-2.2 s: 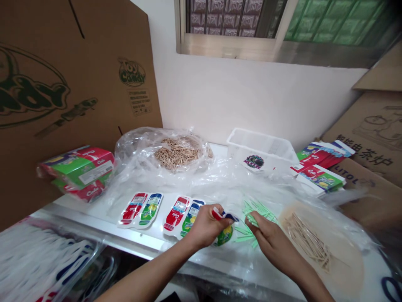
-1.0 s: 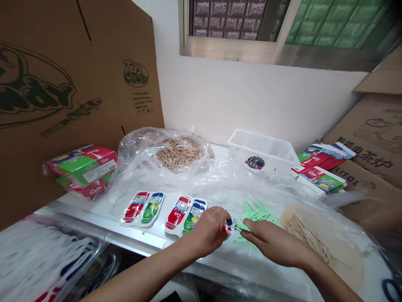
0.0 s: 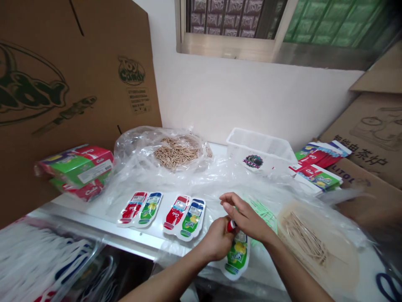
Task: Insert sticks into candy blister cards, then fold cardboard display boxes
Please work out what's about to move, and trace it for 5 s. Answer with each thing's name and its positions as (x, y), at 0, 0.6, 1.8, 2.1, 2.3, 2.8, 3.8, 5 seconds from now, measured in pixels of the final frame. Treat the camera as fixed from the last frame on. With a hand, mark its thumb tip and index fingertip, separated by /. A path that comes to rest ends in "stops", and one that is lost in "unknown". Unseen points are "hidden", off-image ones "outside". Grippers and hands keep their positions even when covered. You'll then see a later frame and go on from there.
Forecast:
red and green twin-bottle candy pack: (234, 249) (228, 242) (231, 250) (231, 253) (231, 253) (228, 246) (242, 227) (261, 202)
bunch of green sticks: hidden (228, 211) (234, 218) (235, 219) (235, 219) hidden hidden hidden
left hand: (237, 230)/(239, 230) (235, 222)/(230, 228) (239, 229)/(232, 237) (239, 230)/(234, 238) (238, 230)/(234, 238) (237, 229)/(232, 236) (245, 221)/(242, 228) (263, 196)/(265, 203)
right hand: (229, 204)/(223, 198) (237, 211)/(236, 215) (239, 217)/(237, 216) (238, 217)/(238, 221) (241, 220)/(243, 227) (240, 222)/(236, 220) (311, 235)/(308, 232) (319, 233)/(306, 225)

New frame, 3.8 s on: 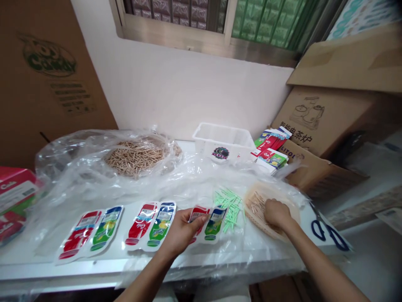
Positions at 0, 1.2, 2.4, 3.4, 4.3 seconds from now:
red and green twin-bottle candy pack: (207, 223) (223, 194) (199, 197) (213, 208) (205, 222)
bunch of tan sticks: hidden hidden (254, 196) (265, 188) (219, 215)
left hand: (209, 216)/(207, 224) (223, 188)/(227, 194) (199, 196)/(201, 197) (213, 209)/(213, 209) (204, 232)/(212, 215)
right hand: (269, 211)/(268, 208) (273, 207)/(264, 203) (251, 201)/(250, 204) (268, 181)/(266, 185) (225, 219)/(225, 218)

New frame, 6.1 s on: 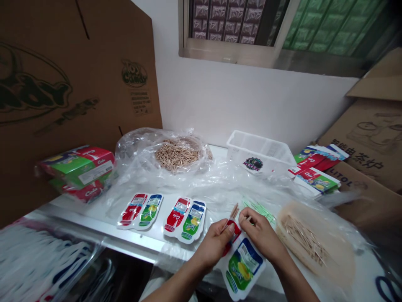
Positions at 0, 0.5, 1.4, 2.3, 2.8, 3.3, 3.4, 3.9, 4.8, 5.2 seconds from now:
red and green twin-bottle candy pack: (238, 258) (238, 261) (243, 262) (239, 254) (224, 228) (181, 224) (170, 224) (144, 214) (138, 207) (138, 207)
red and green twin-bottle candy pack: (185, 218) (185, 218) (185, 218) (185, 218) (185, 218) (185, 218) (185, 218) (185, 218) (203, 234) (221, 246)
left hand: (236, 225)/(239, 232) (238, 228)/(241, 234) (236, 228)/(243, 234) (236, 230)/(238, 236) (222, 225)/(225, 222) (178, 216)/(183, 211) (169, 214)/(170, 208) (164, 207)/(157, 198) (198, 226)/(202, 217) (232, 229)/(228, 240)
right hand: (239, 219)/(241, 226) (238, 218)/(238, 223) (240, 220)/(239, 222) (236, 210)/(231, 212) (262, 198)/(257, 195) (199, 220)/(204, 224) (186, 219)/(191, 224) (201, 224)/(202, 227) (218, 224)/(223, 234) (286, 224)/(282, 230)

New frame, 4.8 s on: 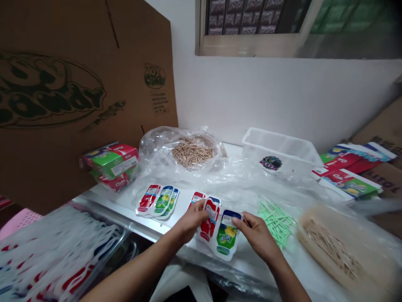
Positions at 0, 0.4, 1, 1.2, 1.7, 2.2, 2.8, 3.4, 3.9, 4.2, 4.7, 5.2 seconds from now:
red and green twin-bottle candy pack: (219, 227) (237, 241) (230, 231) (228, 226) (249, 183) (260, 181) (259, 187) (259, 196) (242, 203) (228, 206) (231, 208) (238, 211)
bunch of green sticks: hidden hidden hidden hidden hidden hidden (276, 203) (273, 209) (275, 214) (252, 224) (265, 205) (254, 210)
left hand: (214, 219)/(217, 211) (248, 225)/(244, 236) (238, 213)/(235, 220) (232, 206)/(232, 216) (251, 182)/(251, 189) (261, 180)/(262, 188) (258, 182)/(260, 189) (256, 187)/(258, 196) (247, 192)/(245, 197) (236, 198)/(231, 200) (239, 211)/(232, 210) (242, 212)/(238, 212)
right hand: (234, 220)/(239, 230) (309, 227)/(303, 232) (262, 218)/(267, 220) (266, 215)/(268, 216) (273, 211)/(271, 213) (275, 208)/(271, 209) (277, 206)/(271, 206) (284, 201)/(275, 206) (268, 217)/(267, 222) (253, 227)/(256, 229) (262, 205)/(261, 211) (257, 218)/(256, 220)

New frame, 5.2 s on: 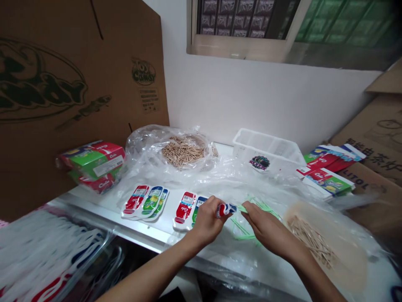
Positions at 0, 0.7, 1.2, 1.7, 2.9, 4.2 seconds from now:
red and green twin-bottle candy pack: (226, 210) (237, 222) (231, 239) (234, 244) (234, 250) (217, 227)
left hand: (230, 211)/(226, 211) (229, 228)/(240, 221) (243, 220)/(243, 228) (245, 220)/(243, 230) (244, 223)/(242, 233) (230, 225)/(225, 227)
right hand: (245, 216)/(243, 218) (250, 222)/(234, 206) (243, 212)/(246, 222) (242, 212)/(243, 213) (246, 207)/(240, 203) (247, 200)/(247, 192)

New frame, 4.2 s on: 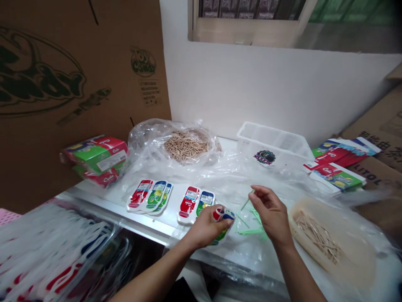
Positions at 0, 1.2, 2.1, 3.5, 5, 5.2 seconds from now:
red and green twin-bottle candy pack: (220, 222) (253, 231) (249, 212) (308, 187) (250, 215) (253, 219)
bunch of tan sticks: hidden hidden hidden (330, 215) (264, 215) (264, 219)
left hand: (234, 220)/(229, 222) (259, 226)/(254, 227) (254, 206)/(247, 214) (308, 185)/(309, 189) (255, 221)/(256, 218) (248, 226)/(258, 221)
right hand: (252, 195)/(252, 187) (284, 223)/(279, 224) (322, 227)/(318, 225) (339, 210)/(333, 211) (274, 225)/(275, 231) (277, 226)/(271, 229)

